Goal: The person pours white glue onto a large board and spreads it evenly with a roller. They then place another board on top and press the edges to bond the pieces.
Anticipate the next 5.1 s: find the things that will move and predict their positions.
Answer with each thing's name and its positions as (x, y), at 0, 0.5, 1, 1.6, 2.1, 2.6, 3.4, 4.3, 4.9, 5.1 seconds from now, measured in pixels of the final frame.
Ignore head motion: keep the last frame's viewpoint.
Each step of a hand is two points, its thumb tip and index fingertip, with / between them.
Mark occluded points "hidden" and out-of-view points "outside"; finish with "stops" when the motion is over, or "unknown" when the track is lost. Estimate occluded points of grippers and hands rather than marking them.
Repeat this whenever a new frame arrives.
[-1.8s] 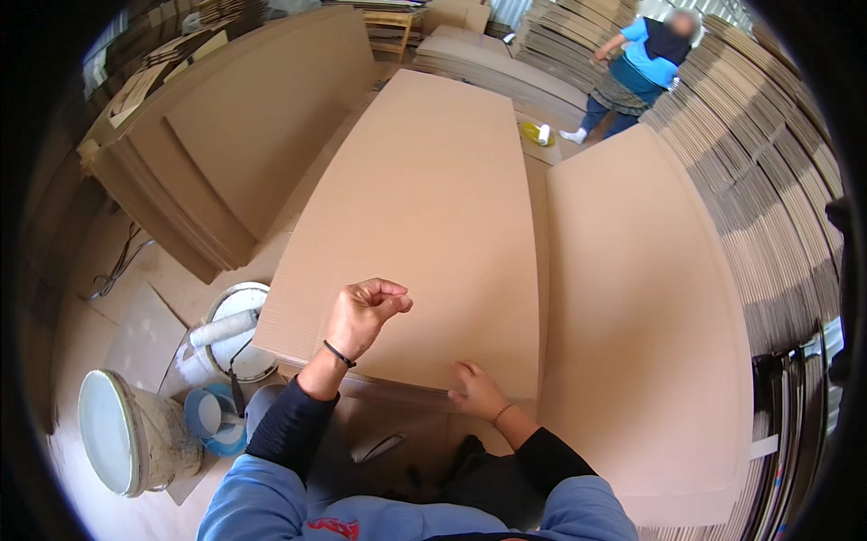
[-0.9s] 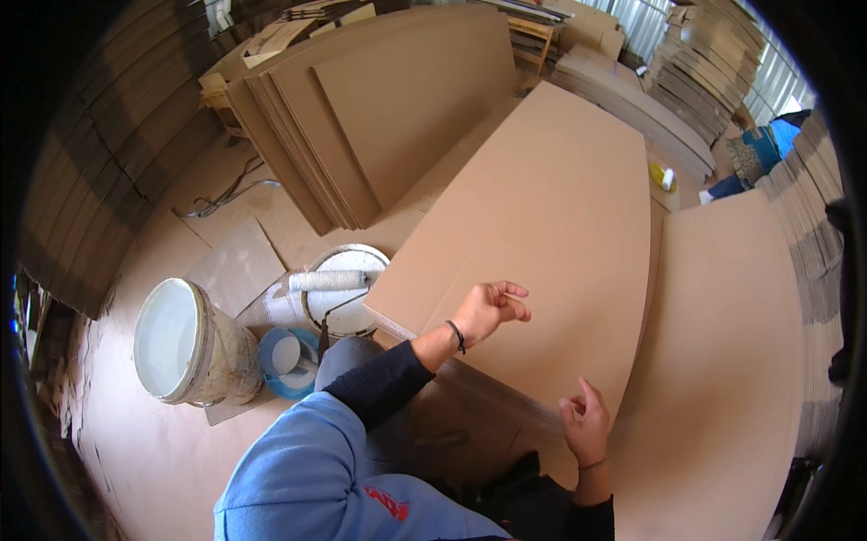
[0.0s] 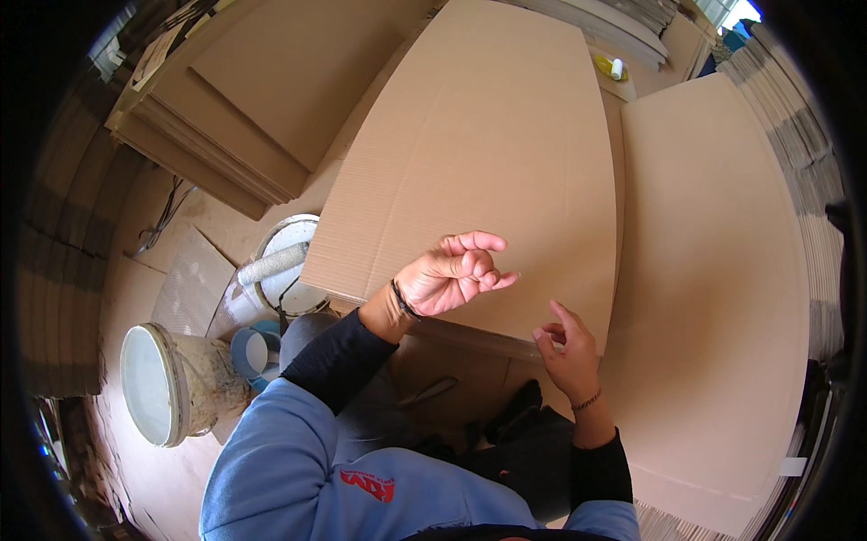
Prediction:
left hand: (466, 258)/(500, 239) (473, 245)/(487, 229) (480, 250)/(493, 238) (472, 239)/(476, 238) (453, 232)/(460, 221) (448, 234)/(459, 229) (461, 230)/(461, 218) (443, 227)/(444, 209) stops
right hand: (538, 332)/(553, 302) (538, 331)/(552, 300) (534, 324)/(549, 294) stops

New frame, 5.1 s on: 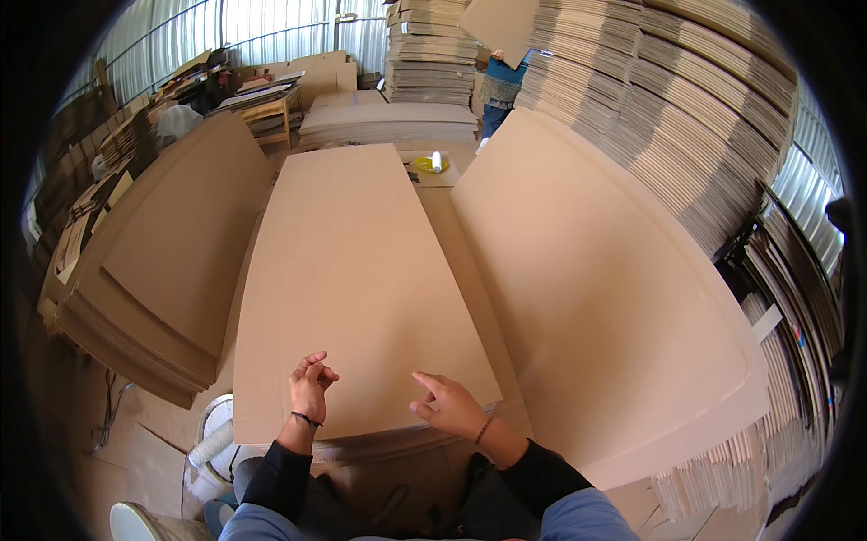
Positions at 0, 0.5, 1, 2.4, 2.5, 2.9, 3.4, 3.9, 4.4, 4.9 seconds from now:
left hand: (318, 364)/(323, 354) (321, 365)/(319, 352) (322, 361)/(319, 352) (321, 353)/(316, 343) (318, 357)/(313, 348) (313, 375)/(307, 366) (310, 383)/(304, 375) (311, 393)/(307, 385) (321, 380)/(324, 369) (349, 356)/(356, 342)
right hand: (414, 406)/(417, 374) (413, 405)/(417, 375) (418, 403)/(420, 371) (788, 312)/(782, 300) (785, 335)/(779, 325) (761, 367)/(755, 363) (707, 415)/(716, 430) (683, 393)/(684, 411) (683, 398)/(691, 414) (699, 392)/(698, 396)

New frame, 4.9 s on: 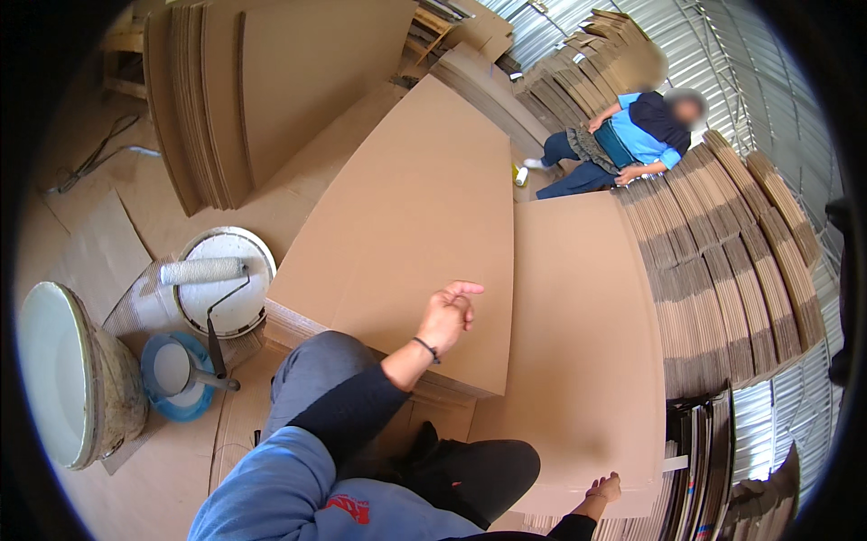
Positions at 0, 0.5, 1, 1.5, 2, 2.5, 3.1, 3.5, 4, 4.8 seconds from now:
left hand: (467, 298)/(480, 291) (466, 292)/(472, 271) (345, 257)/(348, 232) (307, 268)/(309, 242) (410, 254)/(412, 240) (423, 276)/(436, 287) (411, 277)/(433, 301) (433, 302)/(451, 292) (432, 298)/(442, 322) (450, 330)/(456, 304)
right hand: (614, 473)/(610, 476) (559, 375)/(564, 369) (425, 344)/(442, 333) (415, 346)/(435, 331) (422, 339)/(420, 331) (463, 316)/(421, 281) (458, 330)/(412, 292) (480, 347)/(440, 310) (457, 337)/(426, 322) (489, 340)/(449, 320)

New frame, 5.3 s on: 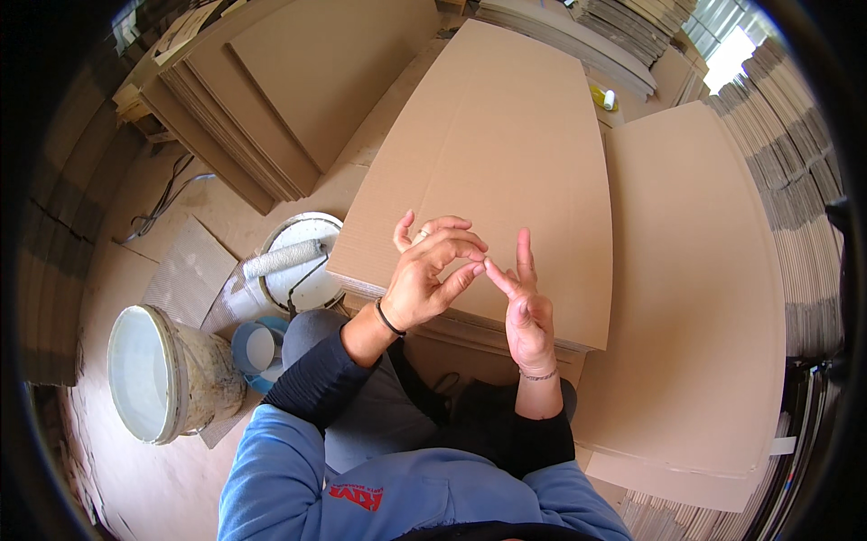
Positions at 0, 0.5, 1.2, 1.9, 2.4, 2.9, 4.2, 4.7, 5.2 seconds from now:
left hand: (483, 273)/(481, 263) (473, 271)/(477, 268) (486, 275)/(486, 268) (505, 300)/(506, 292) (471, 263)/(468, 256) (474, 260)/(474, 262) (491, 281)/(490, 278) (499, 293)/(493, 295) (503, 292)/(507, 282)
right hand: (522, 303)/(489, 274) (505, 299)/(490, 275) (527, 291)/(495, 272) (556, 297)/(514, 291) (533, 266)/(483, 256) (539, 268)/(484, 260) (543, 286)/(500, 274) (576, 279)/(530, 274) (573, 281)/(516, 281)

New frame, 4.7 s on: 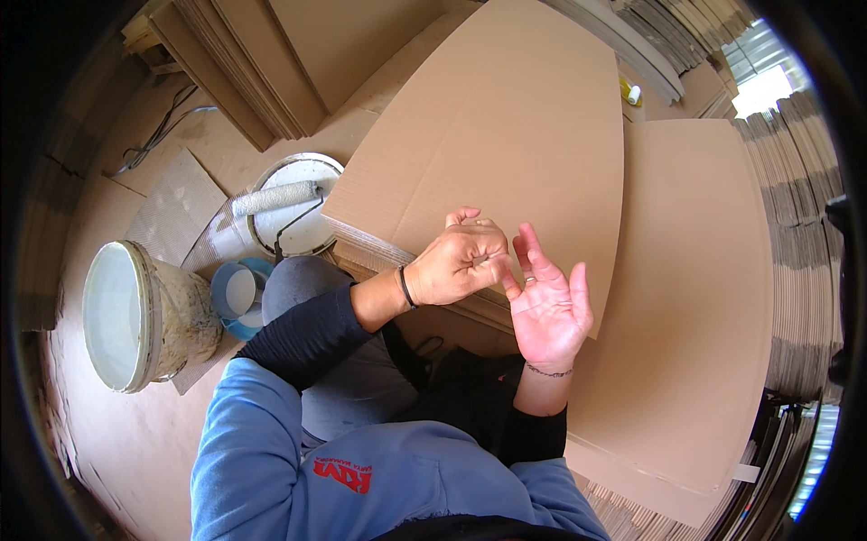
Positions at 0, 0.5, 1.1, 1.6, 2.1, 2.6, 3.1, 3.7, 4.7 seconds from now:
left hand: (503, 269)/(496, 269) (508, 269)/(514, 259) (504, 269)/(505, 259) (473, 278)/(473, 268) (491, 282)/(485, 281) (521, 323)/(534, 320) (180, 334)/(189, 323) (272, 362)/(267, 360) (274, 355)/(263, 346)
right hand: (585, 269)/(542, 256) (583, 270)/(524, 260) (560, 273)/(516, 257) (515, 294)/(497, 300) (514, 335)/(504, 334) (625, 347)/(618, 338) (539, 309)/(536, 311) (451, 236)/(446, 243) (417, 222)/(417, 229)

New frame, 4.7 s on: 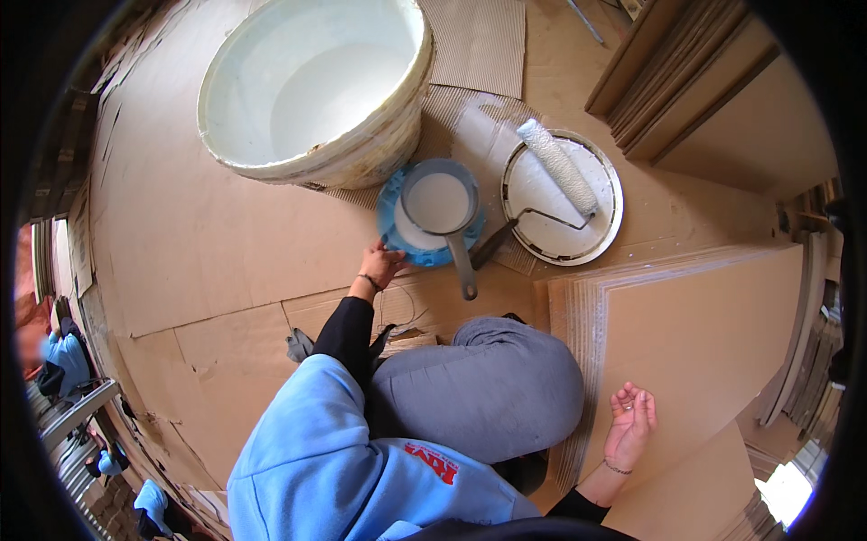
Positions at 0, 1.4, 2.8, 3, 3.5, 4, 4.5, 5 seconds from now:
blue plastic plate: (429, 218) (716, 340) (720, 351) (719, 352) (711, 353) (715, 336) (728, 329) (728, 320)
gray-blue plastic dipper with handle: (439, 202) (751, 335) (718, 465) (710, 447) (771, 389) (733, 402) (718, 441) (736, 436)
left hand: (400, 252)/(399, 231) (686, 362)/(701, 347) (690, 391)/(702, 364) (691, 396)/(705, 368) (693, 392)/(695, 361) (693, 376)/(701, 347) (700, 380)/(712, 351) (700, 368)/(710, 339)
right hand: (645, 393)/(636, 390) outside/(648, 523) (709, 510)/(698, 509) (715, 469)/(710, 472) (770, 388)/(767, 384) (734, 422)/(730, 425) (714, 449)/(711, 450) (740, 450)/(740, 449)

